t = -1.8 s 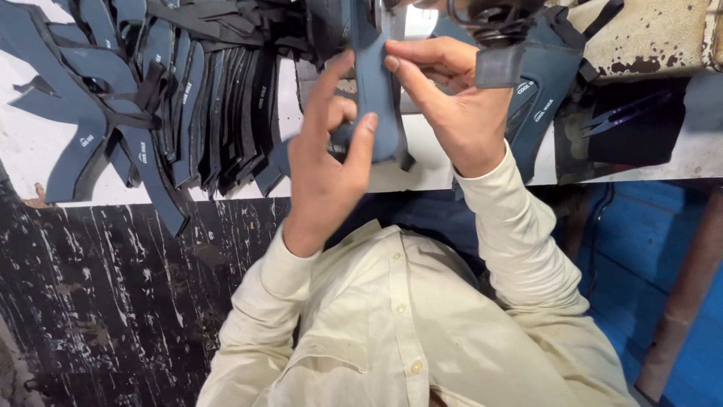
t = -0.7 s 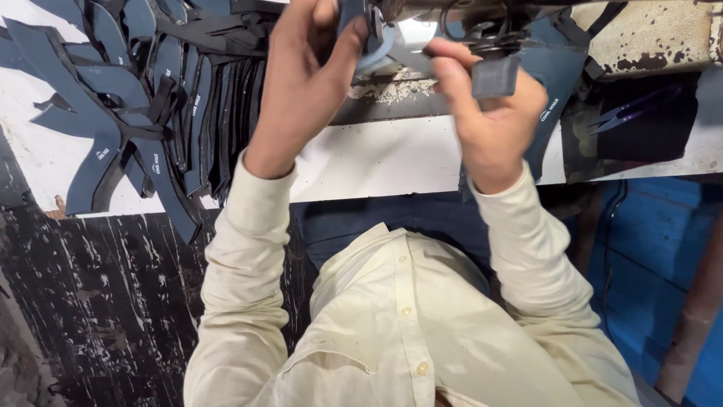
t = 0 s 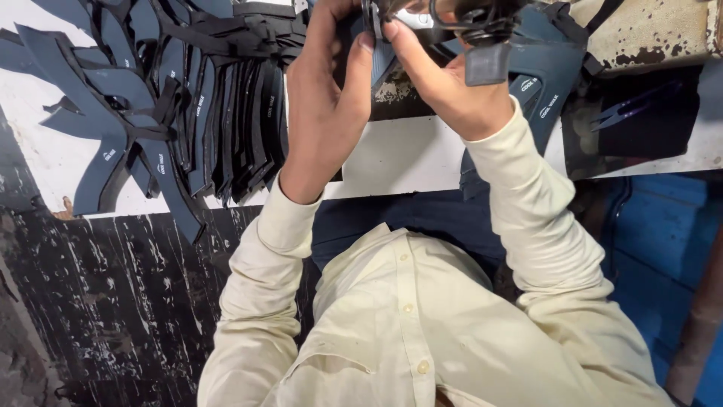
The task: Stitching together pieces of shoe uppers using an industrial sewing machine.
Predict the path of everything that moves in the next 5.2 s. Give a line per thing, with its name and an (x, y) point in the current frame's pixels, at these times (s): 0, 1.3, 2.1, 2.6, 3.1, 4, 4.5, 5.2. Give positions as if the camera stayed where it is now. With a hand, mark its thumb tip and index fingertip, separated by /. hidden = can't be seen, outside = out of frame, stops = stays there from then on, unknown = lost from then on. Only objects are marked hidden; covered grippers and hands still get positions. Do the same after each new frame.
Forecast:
blue-grey V-shaped shoe upper: (376, 57) (361, 43) (366, 34) (378, 72) (382, 137) (369, 50) (355, 59) (355, 59)
blue-grey V-shaped shoe upper: (557, 66) (557, 66) (557, 66) (557, 66) (557, 66) (557, 66) (583, 117) (403, 143)
left hand: (364, 38)/(359, 11) (354, 23)/(353, 6) (364, 36)/(361, 18) (376, 44)/(376, 39) (362, 61)/(352, 31) (357, 71)/(333, 12) (313, 26)/(338, 10) (380, 135)/(386, 109)

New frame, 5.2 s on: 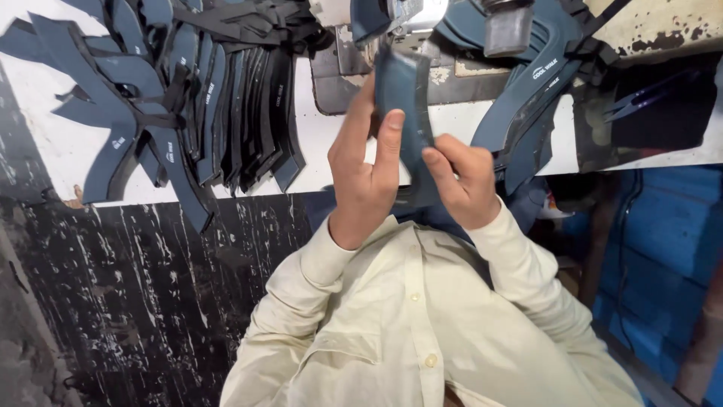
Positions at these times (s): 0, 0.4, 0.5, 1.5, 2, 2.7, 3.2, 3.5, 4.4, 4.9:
blue-grey V-shaped shoe upper: (404, 119) (404, 142) (403, 135) (373, 69) (378, 23) (346, 2) (377, 17) (360, 4) (387, 98) (376, 54)
left hand: (381, 111)/(387, 83) (384, 102)/(364, 58) (382, 89)/(361, 46) (360, 68)/(341, 7) outside (354, 8)/outside (378, 22)/outside (380, 21)/outside (374, 69)/(351, 30) (377, 110)/(335, 51)
right hand: (435, 151)/(442, 161) (414, 79)/(418, 49) (402, 68)/(403, 42) (401, 56)/(399, 38) (407, 51)/(410, 30) outside/(701, 90) unknown

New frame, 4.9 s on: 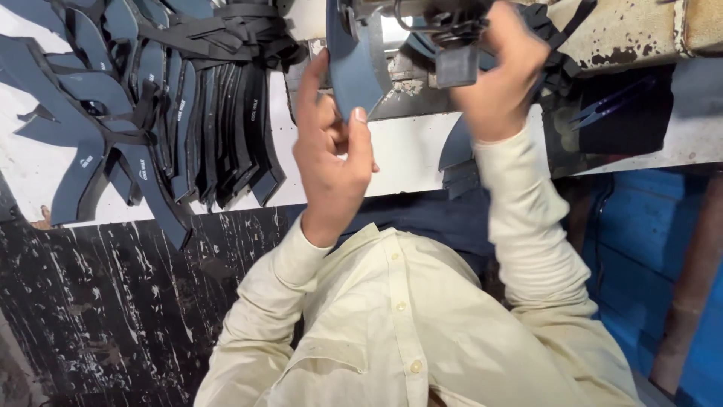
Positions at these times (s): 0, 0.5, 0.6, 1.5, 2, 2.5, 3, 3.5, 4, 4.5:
blue-grey V-shaped shoe upper: (356, 62) (330, 26) (330, 26) (333, 31) hidden hidden hidden hidden hidden hidden
blue-grey V-shaped shoe upper: (527, 63) (530, 75) (507, 92) (383, 142) (381, 132) (363, 99) (346, 52) (355, 40) (345, 31) (339, 31)
left hand: (358, 117)/(315, 60) (334, 42)/outside (334, 46)/outside (359, 96)/(337, 54) (364, 94)/(336, 50) (360, 129)/(325, 67) (343, 53)/outside (347, 29)/outside (334, 11)/outside (344, 30)/outside
right hand: (448, 36)/(462, 13) (501, 81)/(543, 60) (481, 112)/(525, 93) (384, 73)/(381, 52) (380, 74)/(376, 57) (382, 71)/(380, 54) (379, 70)/(377, 55) (434, 51)/(436, 36) (666, 116)/(666, 92) (677, 134)/(684, 102)

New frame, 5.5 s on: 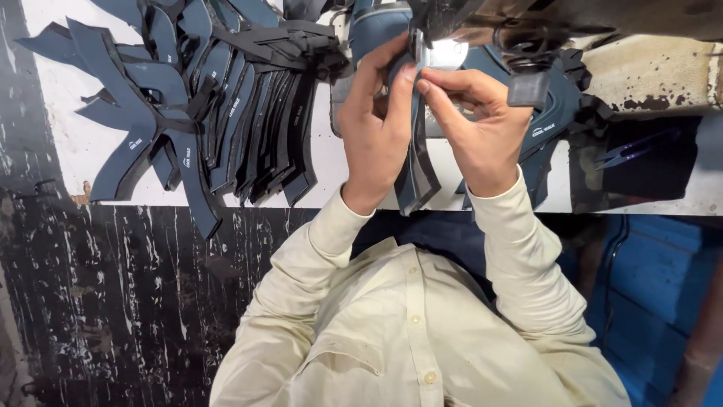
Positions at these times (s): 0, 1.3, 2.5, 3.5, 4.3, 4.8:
blue-grey V-shaped shoe upper: (411, 119) (408, 45) (390, 49) stops
blue-grey V-shaped shoe upper: (561, 99) (561, 99) (561, 99) (561, 99) (537, 102) (569, 134)
left hand: (407, 73)/(404, 46) (407, 56)/(407, 5) (389, 86)/(378, 51) (394, 163)/(379, 136) (382, 169)/(392, 158) (381, 169)/(385, 154)
right hand: (428, 88)/(429, 72) (446, 80)/(443, 65) (560, 32)/(578, 32) (564, 31)/(584, 13) (551, 77)/(574, 60) (547, 129)/(580, 111)

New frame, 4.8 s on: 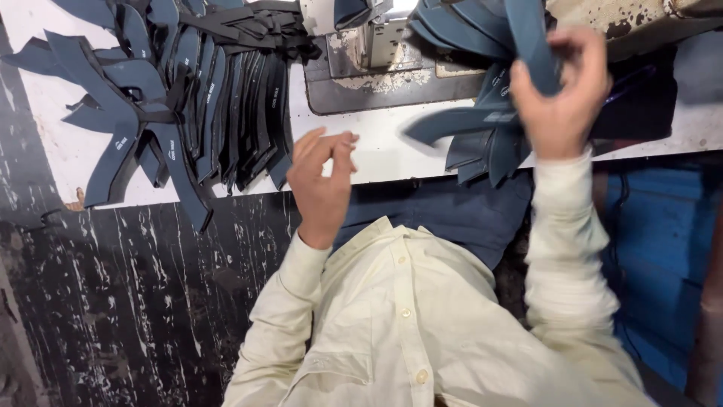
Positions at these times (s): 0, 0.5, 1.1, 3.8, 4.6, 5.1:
blue-grey V-shaped shoe upper: (531, 74) (373, 108) (370, 78) outside (355, 56) (356, 31)
left hand: (350, 138)/(353, 123) (355, 92)/(337, 50) (348, 35)/outside outside (351, 24)/outside (372, 102)/(334, 50)
right hand: (511, 76)/(540, 51) (407, 77)/(406, 56) (378, 33)/(373, 15) unknown

